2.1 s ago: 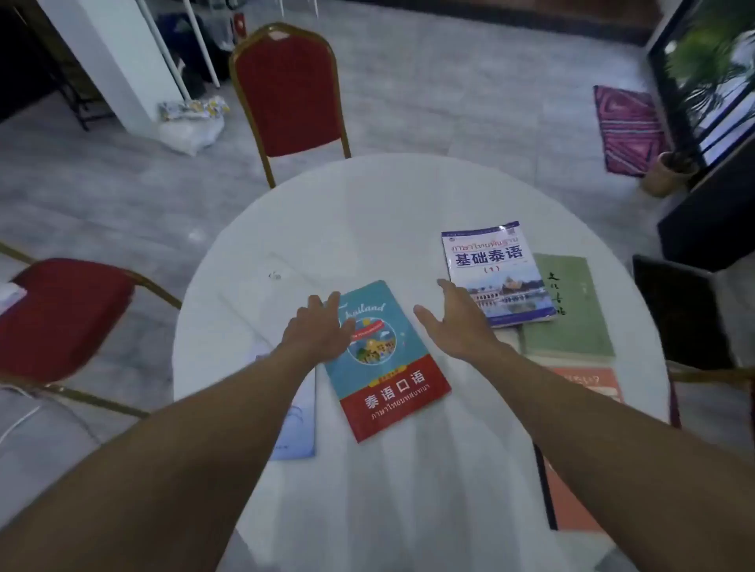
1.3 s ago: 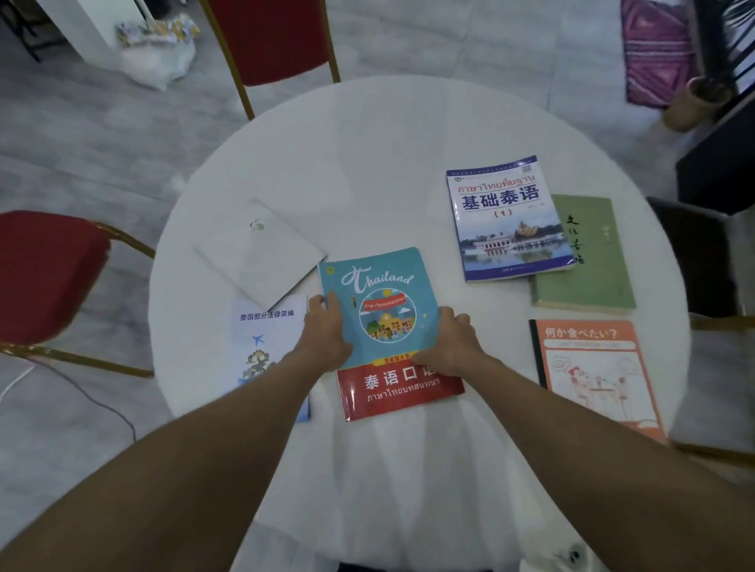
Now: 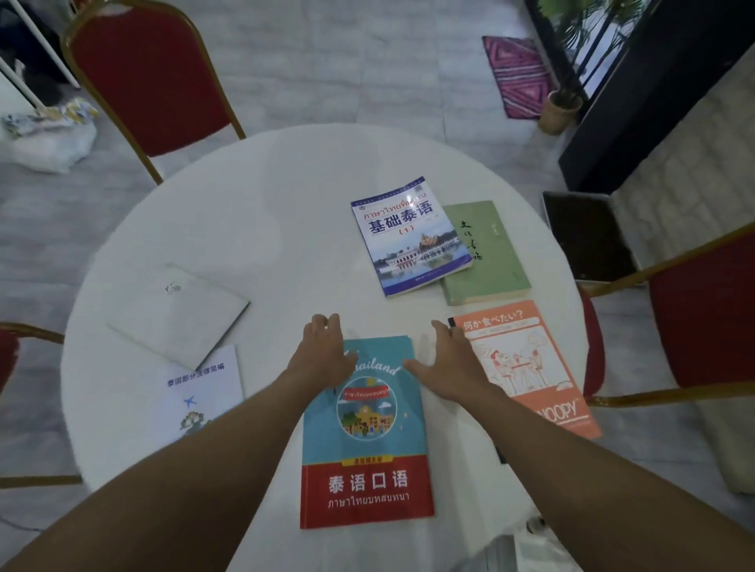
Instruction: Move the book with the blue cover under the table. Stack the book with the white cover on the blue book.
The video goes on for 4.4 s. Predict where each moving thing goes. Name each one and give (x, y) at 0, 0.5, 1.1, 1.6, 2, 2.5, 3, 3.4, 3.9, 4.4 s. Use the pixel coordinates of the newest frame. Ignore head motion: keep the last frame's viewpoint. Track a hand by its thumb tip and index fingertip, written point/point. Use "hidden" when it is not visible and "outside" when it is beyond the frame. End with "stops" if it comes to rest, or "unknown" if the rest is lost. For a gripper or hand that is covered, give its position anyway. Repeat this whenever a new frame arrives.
white and purple Thai textbook: (409, 236) (409, 236) (409, 236) (412, 242) (398, 266) (379, 366) (372, 426) (366, 424) stops
left hand: (356, 348)/(336, 316) (384, 274)/(364, 260) (394, 270)/(373, 264) (392, 267)/(376, 247) (377, 291)/(359, 261) (359, 399)/(342, 348) (338, 463)/(312, 397) (327, 456)/(312, 414) stops
right hand: (402, 360)/(436, 320) (435, 261)/(460, 239) (433, 257)/(451, 234) (432, 275)/(445, 251) (423, 304)/(439, 277) (408, 408)/(425, 376) (399, 482)/(426, 434) (385, 472)/(411, 432) (395, 473)/(411, 435) (382, 465)/(408, 418)

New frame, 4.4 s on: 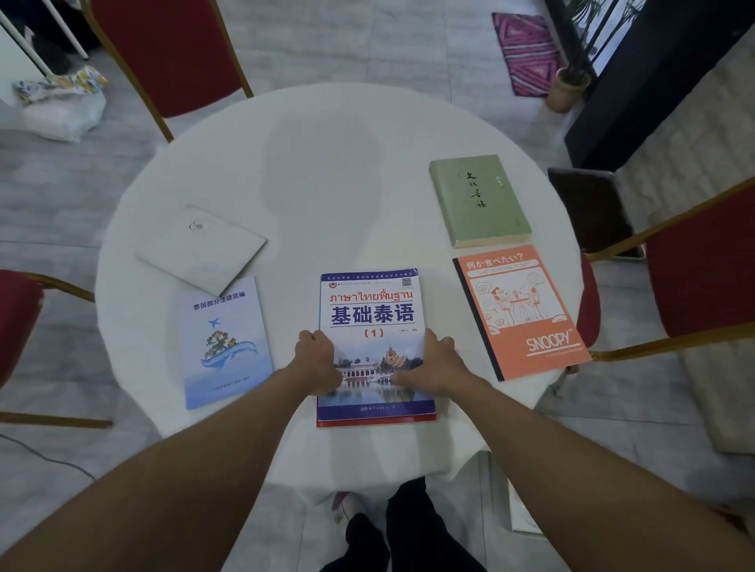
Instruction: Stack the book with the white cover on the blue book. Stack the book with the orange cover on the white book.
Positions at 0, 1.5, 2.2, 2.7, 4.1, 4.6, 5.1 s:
orange Snoopy notebook: (521, 311) (521, 311) (514, 309) (524, 323) (376, 350) stops
left hand: (337, 370)/(323, 338) (403, 334)/(393, 306) (497, 316)/(487, 301) (498, 325)/(480, 302) (337, 358)/(326, 330) stops
right hand: (391, 375)/(415, 339) (446, 340)/(474, 313) (524, 322)/(552, 303) (523, 341)/(567, 317) (385, 368)/(417, 330) stops

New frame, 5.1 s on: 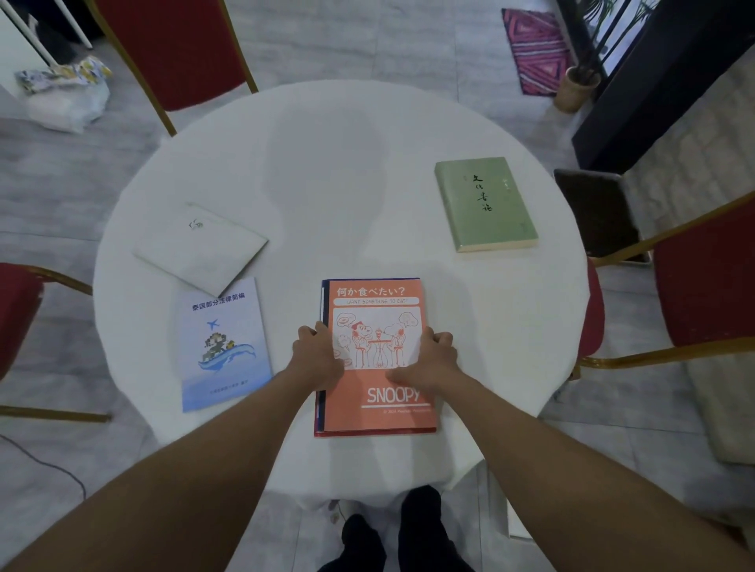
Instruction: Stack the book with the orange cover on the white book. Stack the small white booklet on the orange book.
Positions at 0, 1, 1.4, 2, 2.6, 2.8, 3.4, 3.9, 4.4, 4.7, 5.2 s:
small white booklet: (202, 248) (202, 248) (202, 248) (202, 248) (215, 248) (223, 241) (286, 239) (357, 303) (373, 334) (342, 321) (258, 293)
left hand: (341, 361)/(324, 329) (338, 293)/(313, 275) (276, 277)/(247, 264) (204, 277)/(186, 278) (199, 273)/(188, 268) (202, 261)/(190, 251) (254, 264)/(246, 240) (324, 325)/(317, 314) (345, 349)/(332, 325) (309, 334)/(291, 307) (220, 313)/(204, 295)
right hand: (387, 372)/(419, 333) (397, 296)/(423, 266) (339, 265)/(364, 233) (242, 253)/(261, 227) (239, 270)/(267, 245) (244, 263)/(275, 242) (302, 243)/(318, 243) (381, 321)/(384, 302) (399, 353)/(414, 321) (369, 336)/(370, 303) (288, 311)/(288, 298)

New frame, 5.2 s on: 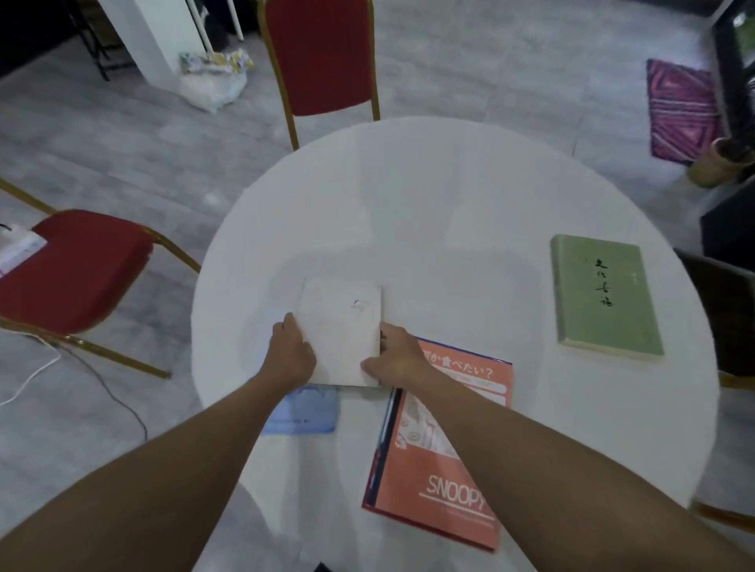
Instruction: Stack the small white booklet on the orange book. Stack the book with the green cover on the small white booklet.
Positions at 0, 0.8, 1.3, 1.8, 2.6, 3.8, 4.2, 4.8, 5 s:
small white booklet: (340, 330) (329, 319) stops
green book: (605, 295) (605, 295) (605, 295) (604, 296) (603, 353) (604, 398) stops
left hand: (302, 345)/(291, 321) (374, 322)/(363, 298) (503, 314)/(486, 290) (579, 327)/(562, 310) (574, 393)/(559, 342) (467, 356)/(456, 315) (358, 336)/(343, 303) (311, 346)/(292, 316) (308, 346)/(287, 324)
right hand: (368, 364)/(370, 347) (434, 325)/(448, 309) (570, 332)/(592, 327) (623, 338)/(640, 332) (611, 407)/(647, 397) (530, 362)/(567, 343) (428, 341)/(458, 316) (351, 353)/(375, 340) (340, 356)/(369, 336)

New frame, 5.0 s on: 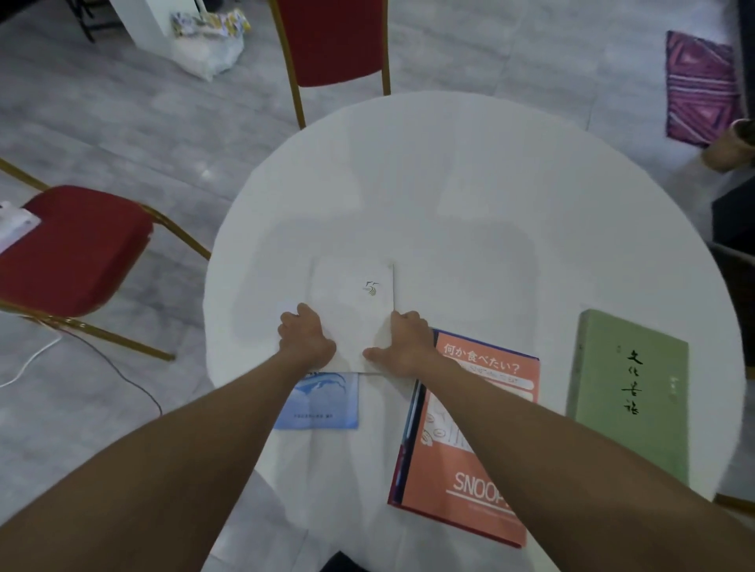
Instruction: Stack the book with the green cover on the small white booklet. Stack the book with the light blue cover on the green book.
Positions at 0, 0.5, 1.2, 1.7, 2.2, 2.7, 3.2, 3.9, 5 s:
small white booklet: (352, 315) (366, 300) (504, 320) (617, 380) (615, 387) (644, 378) stops
light blue booklet with airplane: (319, 392) (319, 392) (319, 392) (319, 392) (319, 392) (319, 392) (319, 392) (326, 353) (623, 388)
left hand: (329, 339)/(305, 316) (345, 313)/(326, 287) (476, 336)/(468, 317) (605, 394)/(587, 362) (616, 402)/(585, 366) (492, 354)/(473, 316) (338, 359)/(314, 333) (299, 337)/(294, 311) (586, 376)/(572, 323)
right hand: (363, 350)/(391, 329) (377, 329)/(391, 333) (537, 363)/(557, 338) (655, 413)/(676, 406) (661, 417)/(688, 401) (544, 354)/(570, 332) (386, 356)/(407, 325) (354, 373)/(360, 362) (656, 410)/(654, 377)

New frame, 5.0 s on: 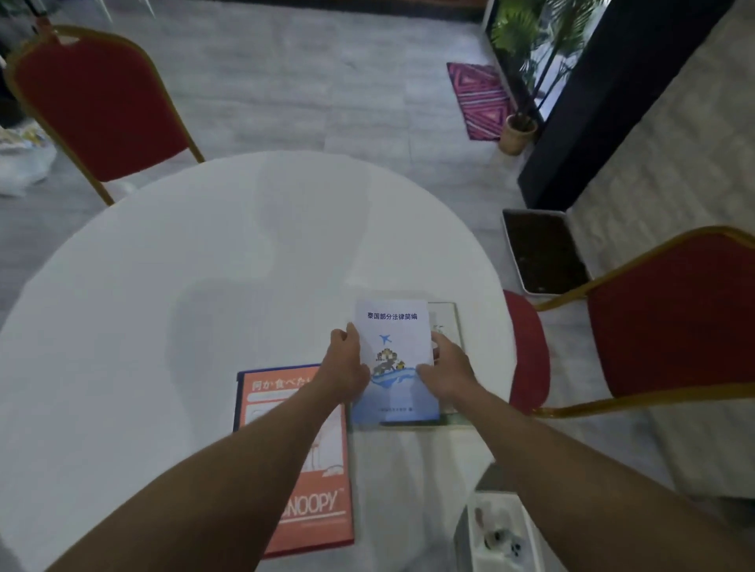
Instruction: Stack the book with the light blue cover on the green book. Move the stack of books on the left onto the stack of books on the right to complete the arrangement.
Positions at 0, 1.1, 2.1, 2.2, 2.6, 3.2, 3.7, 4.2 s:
orange Snoopy notebook: (291, 456) (291, 456) (292, 460) (293, 462) (281, 401) (286, 377) (285, 376) (290, 371)
light blue booklet with airplane: (394, 360) (420, 360) (429, 358) stops
left hand: (362, 362)/(346, 322) (354, 364)/(339, 337) (258, 441)/(241, 421) (259, 437)/(245, 417) (254, 375)/(236, 348) (235, 368)/(227, 332) (239, 369)/(231, 331) (241, 365)/(236, 333)
right hand: (423, 367)/(421, 340) (416, 353)/(437, 326) (307, 443)/(344, 414) (310, 442)/(345, 413) (307, 385)/(339, 346) (327, 375)/(340, 342) stops

